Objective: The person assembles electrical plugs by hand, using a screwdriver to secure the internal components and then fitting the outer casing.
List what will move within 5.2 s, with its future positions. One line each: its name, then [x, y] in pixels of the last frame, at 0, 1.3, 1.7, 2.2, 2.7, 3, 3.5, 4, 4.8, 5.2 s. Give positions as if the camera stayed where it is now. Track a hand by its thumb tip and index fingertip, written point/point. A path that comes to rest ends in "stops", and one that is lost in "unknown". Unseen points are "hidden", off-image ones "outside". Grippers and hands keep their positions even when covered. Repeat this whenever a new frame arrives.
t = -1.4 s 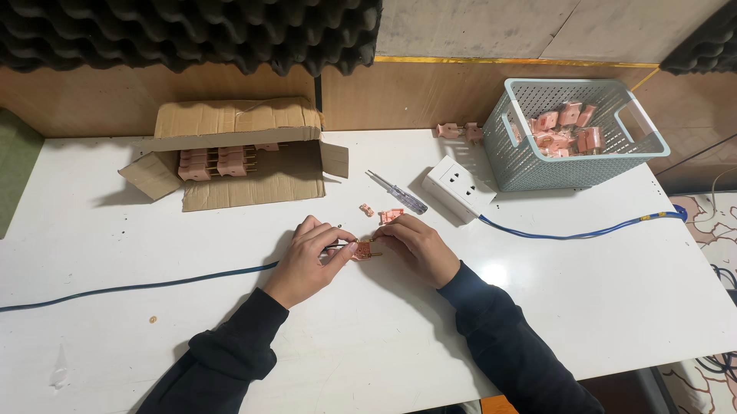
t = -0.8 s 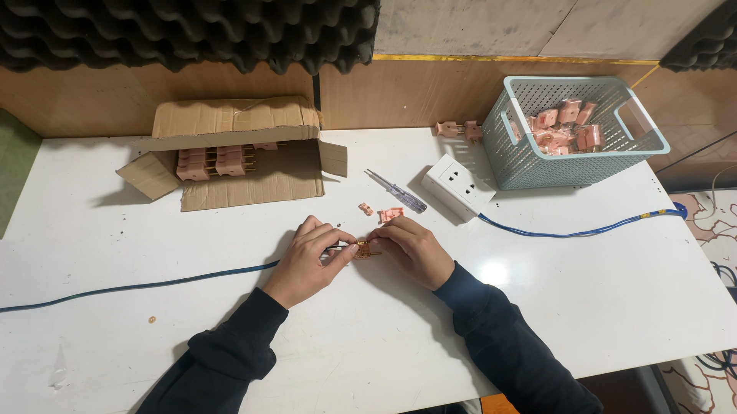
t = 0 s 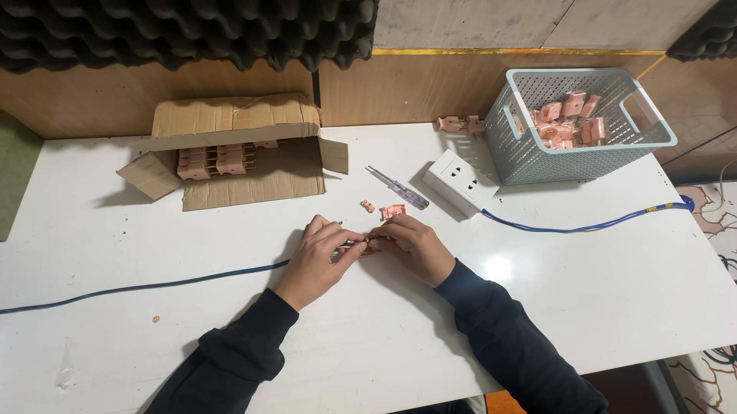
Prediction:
clear-handled screwdriver: [401, 189] [401, 189] [401, 189] [396, 187] [425, 197] [392, 218] [390, 218] [389, 217] [374, 224] [370, 226]
left hand: [364, 246]/[363, 244] [354, 258]/[363, 244] [356, 257]/[362, 247] [355, 257]/[361, 239] [374, 265]/[364, 235] stops
right hand: [372, 243]/[371, 237] [376, 242]/[373, 239] [380, 244]/[375, 241] [416, 206]/[419, 193] [430, 186]/[428, 175] [397, 214]/[392, 196] [390, 219]/[389, 196] [391, 214]/[390, 193] [369, 230]/[370, 212] [374, 223]/[362, 208]

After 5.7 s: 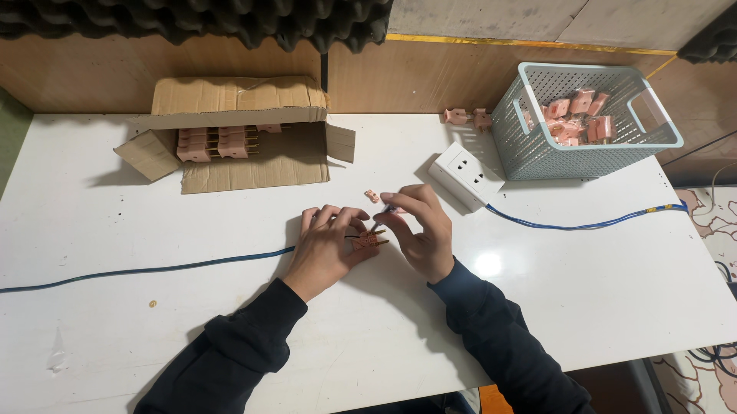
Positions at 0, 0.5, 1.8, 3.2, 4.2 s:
clear-handled screwdriver: [385, 215] [384, 215] [384, 217] [431, 180] [419, 186]
left hand: [377, 251]/[366, 219] [377, 250]/[364, 219] [377, 251]/[363, 223] [375, 262]/[355, 199] [368, 255]/[372, 229]
right hand: [383, 213]/[383, 193] [395, 209]/[377, 190] [396, 213]/[378, 194] [440, 181]/[450, 170] [385, 246]/[386, 240]

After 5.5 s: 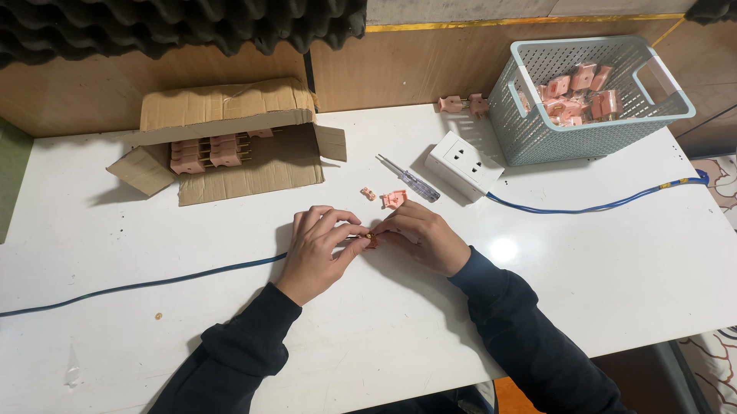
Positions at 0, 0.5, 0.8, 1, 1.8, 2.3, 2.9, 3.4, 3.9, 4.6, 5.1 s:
right hand: [378, 238]/[374, 233] [376, 234]/[372, 228] [374, 234]/[372, 226] [374, 233]/[373, 226] [380, 248]/[380, 243] [378, 246]/[378, 240] [377, 243]/[378, 237] [378, 240]/[376, 235] [379, 238]/[375, 235] [380, 241]/[376, 239] [397, 223]/[393, 218]

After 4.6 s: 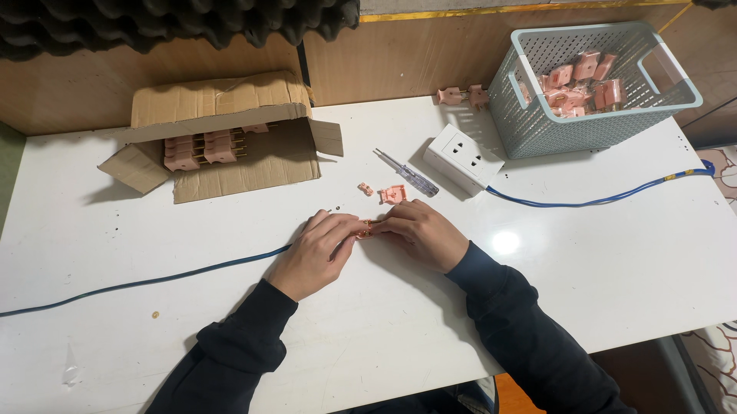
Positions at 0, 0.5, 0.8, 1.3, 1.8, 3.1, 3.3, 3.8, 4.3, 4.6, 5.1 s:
clear-handled screwdriver: [409, 174] [409, 174] [408, 172] [422, 166] [401, 205] [376, 215] [374, 215] [362, 212] [366, 214] stops
right hand: [378, 236]/[374, 234] [395, 218]/[390, 212] [421, 185]/[425, 173] [423, 171]/[431, 161] [410, 206]/[406, 174] [383, 223]/[372, 195] [374, 221]/[367, 196] [367, 211]/[350, 194] [362, 221]/[357, 200] [364, 220]/[362, 204] [375, 210]/[362, 191]

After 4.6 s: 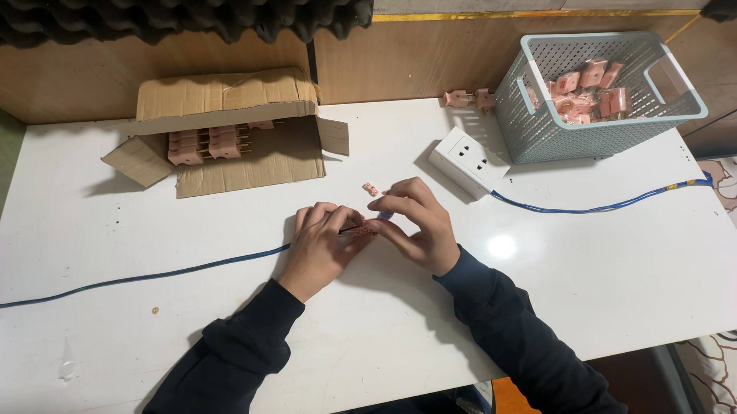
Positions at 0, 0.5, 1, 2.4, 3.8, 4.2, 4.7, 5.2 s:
clear-handled screwdriver: [385, 215] [382, 215] [381, 216] [378, 212] [432, 164] [428, 163] [419, 167] [410, 196]
small pink cable clamp: [370, 189] [370, 189] [370, 189] [370, 189] [380, 215] [375, 226] stops
left hand: [371, 240]/[359, 227] [370, 239]/[359, 229] [372, 239]/[356, 231] [375, 238]/[355, 232] [377, 230]/[371, 204] [371, 237]/[367, 216] [371, 237]/[368, 216] [371, 233]/[359, 217]
right hand: [373, 220]/[372, 204] [384, 211]/[372, 192] [377, 211]/[374, 199] [373, 209]/[370, 195] [437, 166]/[441, 161] [438, 167]/[441, 160] [435, 168]/[442, 146] [428, 190]/[427, 163]

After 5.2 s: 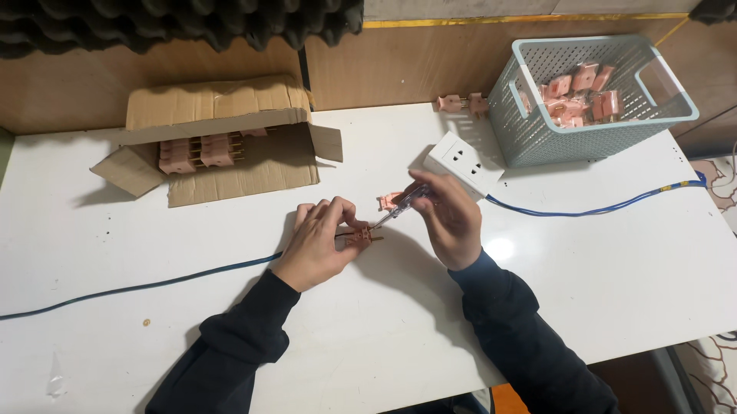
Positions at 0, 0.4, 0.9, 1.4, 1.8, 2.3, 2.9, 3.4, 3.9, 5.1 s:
clear-handled screwdriver: [402, 206] [389, 214] [376, 225] [365, 224] [362, 227] [370, 220] [369, 223] [373, 225] [378, 222] [403, 171]
left hand: [364, 242]/[351, 227] [362, 247]/[350, 226] [364, 245]/[347, 226] [366, 244]/[349, 228] [365, 247]/[351, 227] [363, 247]/[353, 228] [368, 243]/[352, 228] [365, 247]/[351, 228] [362, 249]/[352, 227] [350, 253]/[345, 236]
right hand: [420, 199]/[418, 172] [394, 211]/[391, 186] [375, 226]/[371, 205] [368, 219]/[363, 206] [362, 229]/[349, 213] [370, 217]/[365, 199] [368, 218]/[360, 200] [372, 220]/[366, 204] [370, 213]/[375, 203] [388, 217]/[382, 205]

